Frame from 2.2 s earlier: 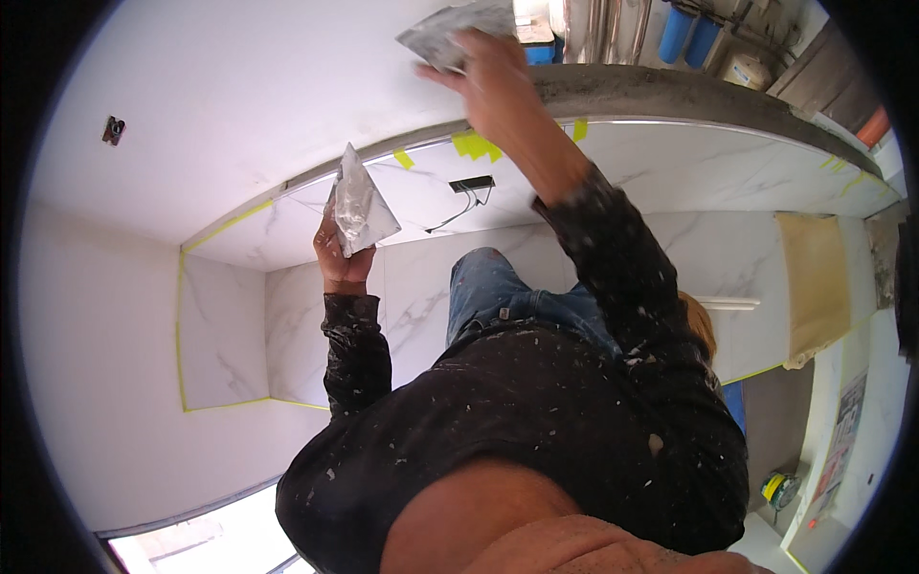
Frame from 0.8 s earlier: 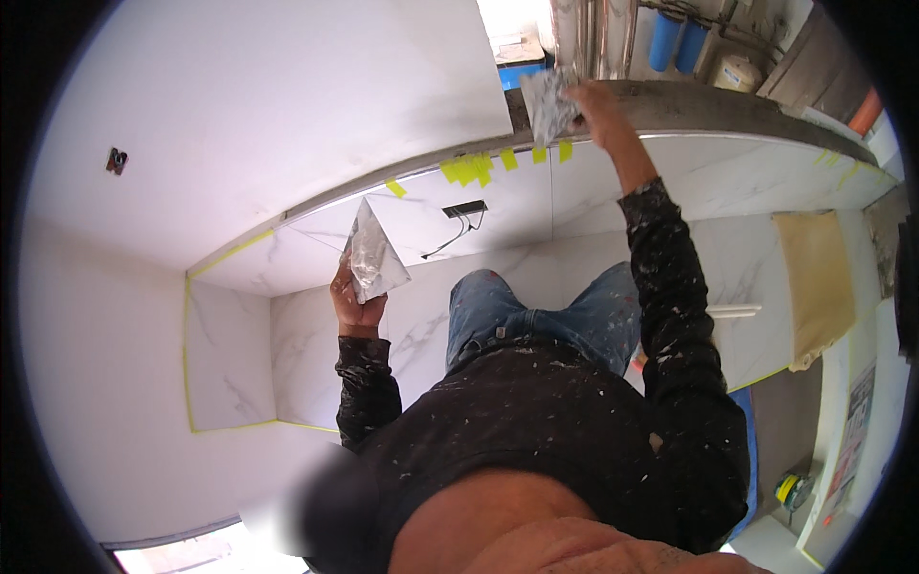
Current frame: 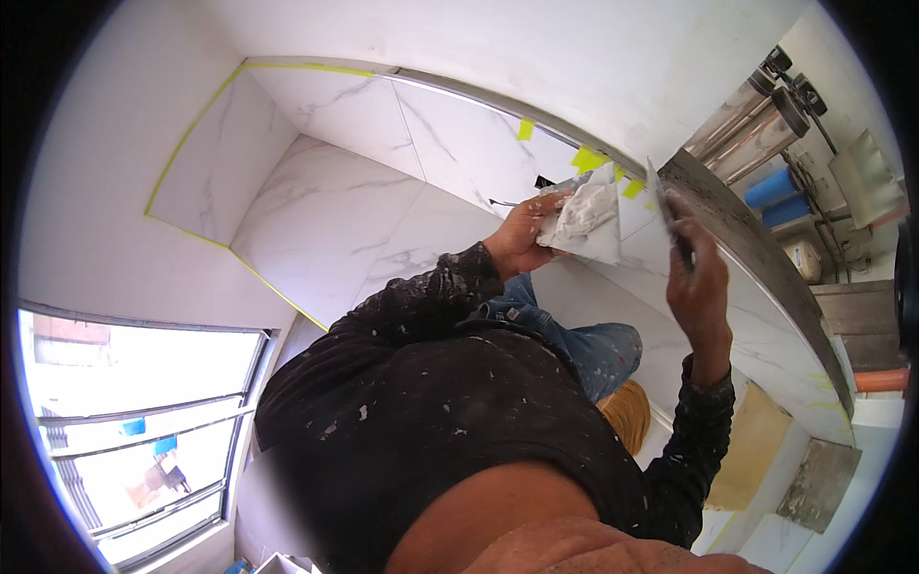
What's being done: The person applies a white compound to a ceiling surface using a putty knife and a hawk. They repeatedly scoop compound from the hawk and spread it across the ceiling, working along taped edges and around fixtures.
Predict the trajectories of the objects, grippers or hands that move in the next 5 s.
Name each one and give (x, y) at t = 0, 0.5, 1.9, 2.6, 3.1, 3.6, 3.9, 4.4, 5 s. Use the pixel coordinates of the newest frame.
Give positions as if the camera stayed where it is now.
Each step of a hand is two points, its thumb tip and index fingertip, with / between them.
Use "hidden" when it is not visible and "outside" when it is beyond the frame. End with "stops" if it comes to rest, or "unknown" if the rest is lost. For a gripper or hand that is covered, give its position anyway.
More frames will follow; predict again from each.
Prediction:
metal scraper plate with white compound: (586, 215) (578, 233) (477, 204) (478, 219) (567, 226) (557, 198) (536, 209) (486, 208) (496, 192)
dark smeared steel putty blade: (665, 210) (670, 235) (718, 183) (685, 163) (749, 215) (716, 225) (718, 167) (652, 207) (740, 104)
left hand: (562, 197)/(585, 194) (553, 204)/(575, 202) (455, 214)/(478, 177) (447, 217)/(481, 194) (547, 203)/(571, 192) (519, 179)/(549, 166) (506, 187)/(535, 175) (465, 198)/(496, 182) (460, 190)/(492, 179)
right hand: (676, 248)/(675, 222) (690, 240)/(688, 216) (716, 189)/(724, 183) (696, 148)/(696, 144) (742, 247)/(752, 218) (705, 221)/(711, 212) (728, 149)/(727, 148) (654, 202)/(652, 193) (693, 101)/(701, 104)

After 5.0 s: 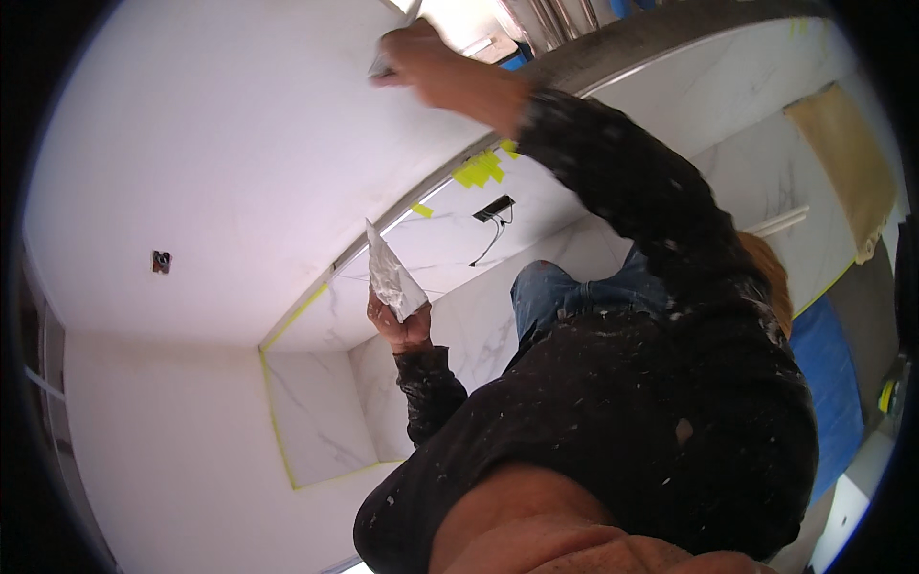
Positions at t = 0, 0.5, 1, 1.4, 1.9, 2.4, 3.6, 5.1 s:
metal scraper plate with white compound: (391, 277) (405, 292) (412, 281) (403, 191) (402, 214) (389, 264) (325, 138) (203, 129)
dark smeared steel putty blade: (393, 40) (487, 89) outside (447, 66) outside outside (437, 50) outside
left hand: (373, 300)/(379, 275) (381, 306)/(391, 274) (385, 288)/(393, 260) (368, 204)/(376, 174) (366, 227)/(375, 197) (364, 274)/(370, 248) (284, 161)/(291, 139) (188, 147)/(189, 117)
right hand: (381, 88)/(390, 78) (481, 71)/(481, 70) outside (478, 46)/(470, 45) outside outside (473, 40)/(440, 50) outside

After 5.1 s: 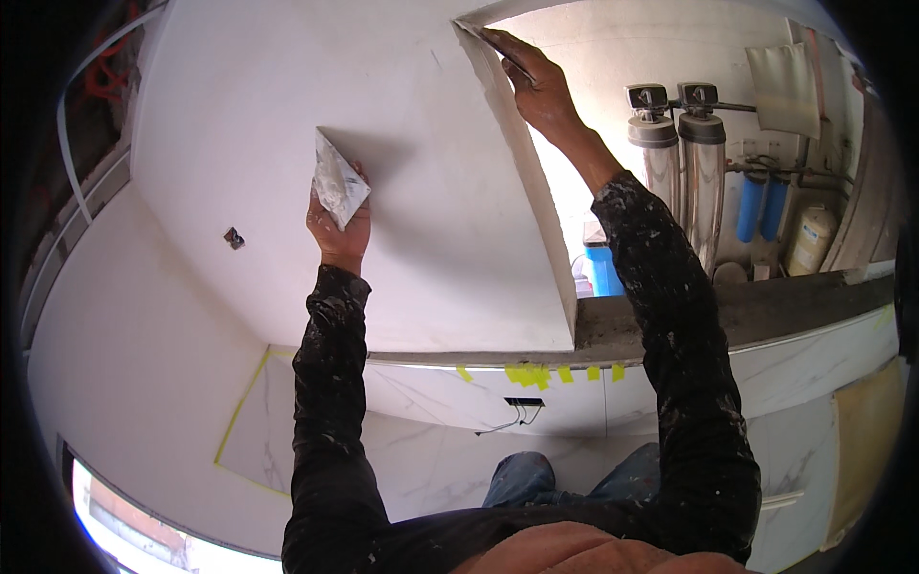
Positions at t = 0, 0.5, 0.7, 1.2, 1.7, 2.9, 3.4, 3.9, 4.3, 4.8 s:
metal scraper plate with white compound: (337, 181) (336, 180) (335, 181) (335, 180) (331, 187) (332, 187) (327, 188) (331, 186) (323, 193) (333, 184)
dark smeared steel putty blade: (492, 47) (522, 65) (486, 48) (530, 77) (559, 125) (566, 107) (526, 120) (514, 99) (491, 79) (533, 47)
right hand: (503, 64)/(488, 37) (533, 81)/(516, 53) (499, 67)/(480, 37) (539, 93)/(527, 66) (562, 133)/(546, 109) (571, 116)/(554, 98) (541, 127)/(533, 107) (529, 99)/(526, 88) (512, 81)/(506, 77) (528, 56)/(517, 37)

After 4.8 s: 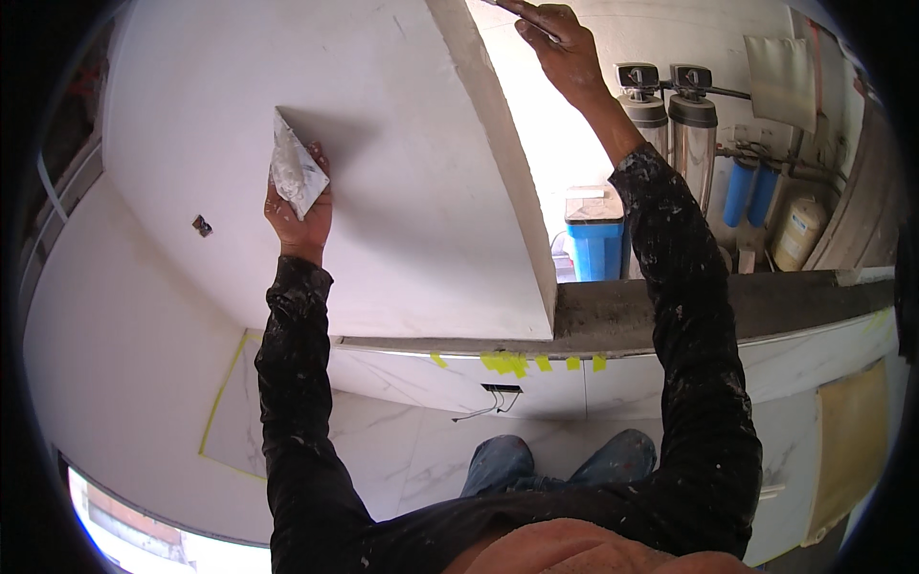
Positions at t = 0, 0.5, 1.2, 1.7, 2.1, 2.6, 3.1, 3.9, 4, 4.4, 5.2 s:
metal scraper plate with white compound: (296, 166) (291, 170) (293, 167) (297, 165) (305, 163) (308, 160) (313, 156) (309, 161) (309, 159) (323, 153) (458, 366)
dark smeared steel putty blade: (520, 14) (539, 87) (521, 56) (526, 59) (531, 106) (536, 140) (538, 131) (554, 136) (529, 62) (581, 179) (491, 143)
left hand: (276, 173)/(294, 144) (270, 177)/(291, 145) (277, 174)/(293, 144) (272, 182)/(293, 144) (275, 176)/(295, 142) (276, 179)/(291, 146) (285, 171)/(298, 143) (281, 173)/(293, 144) (280, 172)/(292, 145) (288, 166)/(302, 141) (418, 352)/(440, 334)
right hand: (515, 24)/(503, 3) (544, 93)/(529, 72) (535, 70)/(514, 43) (537, 73)/(515, 44) (529, 109)/(506, 79) (532, 145)/(515, 113) (542, 140)/(518, 104) (558, 145)/(538, 110) (540, 87)/(518, 49) (589, 189)/(581, 160) (489, 178)/(450, 145)

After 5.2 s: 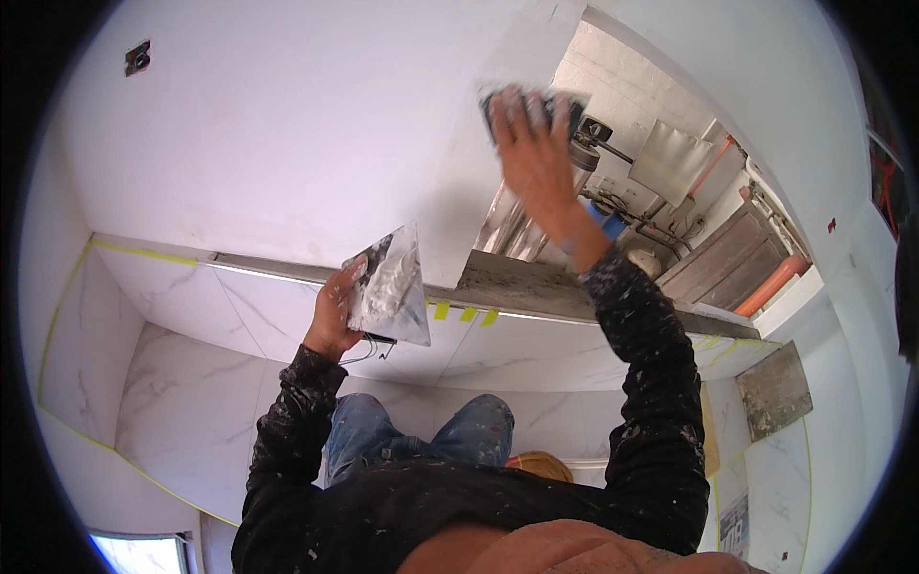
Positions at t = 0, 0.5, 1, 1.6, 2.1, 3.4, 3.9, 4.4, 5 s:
metal scraper plate with white compound: (391, 288) (382, 311) (385, 316) (303, 339) (294, 344) (361, 317) (316, 330) (314, 334) (427, 264)
dark smeared steel putty blade: (533, 112) (555, 38) (558, 34) (604, 60) (551, 72) (556, 81) (613, 83) (576, 65) (520, 239)
left hand: (353, 266)/(374, 254) (348, 291)/(369, 281) (348, 297)/(368, 285) (268, 321)/(293, 302) (266, 330)/(286, 308) (326, 298)/(348, 280) (275, 323)/(301, 298) (270, 335)/(298, 303) (377, 250)/(396, 231)
right hand: (510, 133)/(502, 96) (520, 55)/(523, 22) (518, 49)/(516, 15) (602, 73)/(607, 59) (556, 93)/(557, 72) (505, 101)/(512, 71) (601, 105)/(605, 82) (569, 73)/(574, 58) (540, 273)/(524, 232)

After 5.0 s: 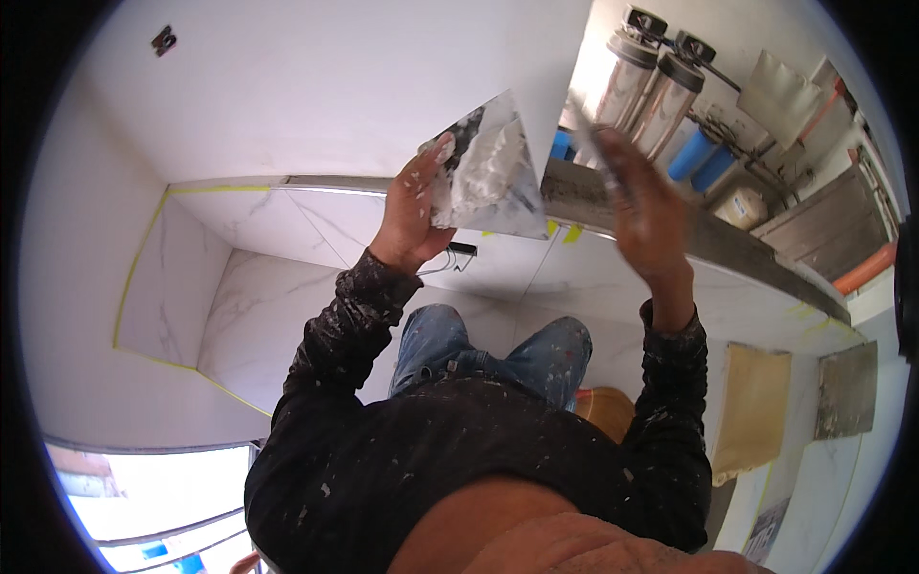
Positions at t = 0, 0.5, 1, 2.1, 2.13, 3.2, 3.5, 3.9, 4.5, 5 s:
metal scraper plate with white compound: (488, 169) (512, 171) (472, 97) outside outside outside outside outside outside outside
dark smeared steel putty blade: (595, 143) (601, 171) (623, 180) outside (581, 0) outside (591, 42) outside outside outside
left hand: (427, 155)/(454, 136) (492, 172)/(495, 129) (419, 70)/(438, 53) outside outside outside outside outside outside outside
right hand: (621, 187)/(596, 134) (653, 207)/(603, 184) (646, 203)/(614, 180) (591, 2)/outside (587, 15)/(582, 10) outside (597, 46)/(595, 20) outside outside (621, 1)/(620, 10)

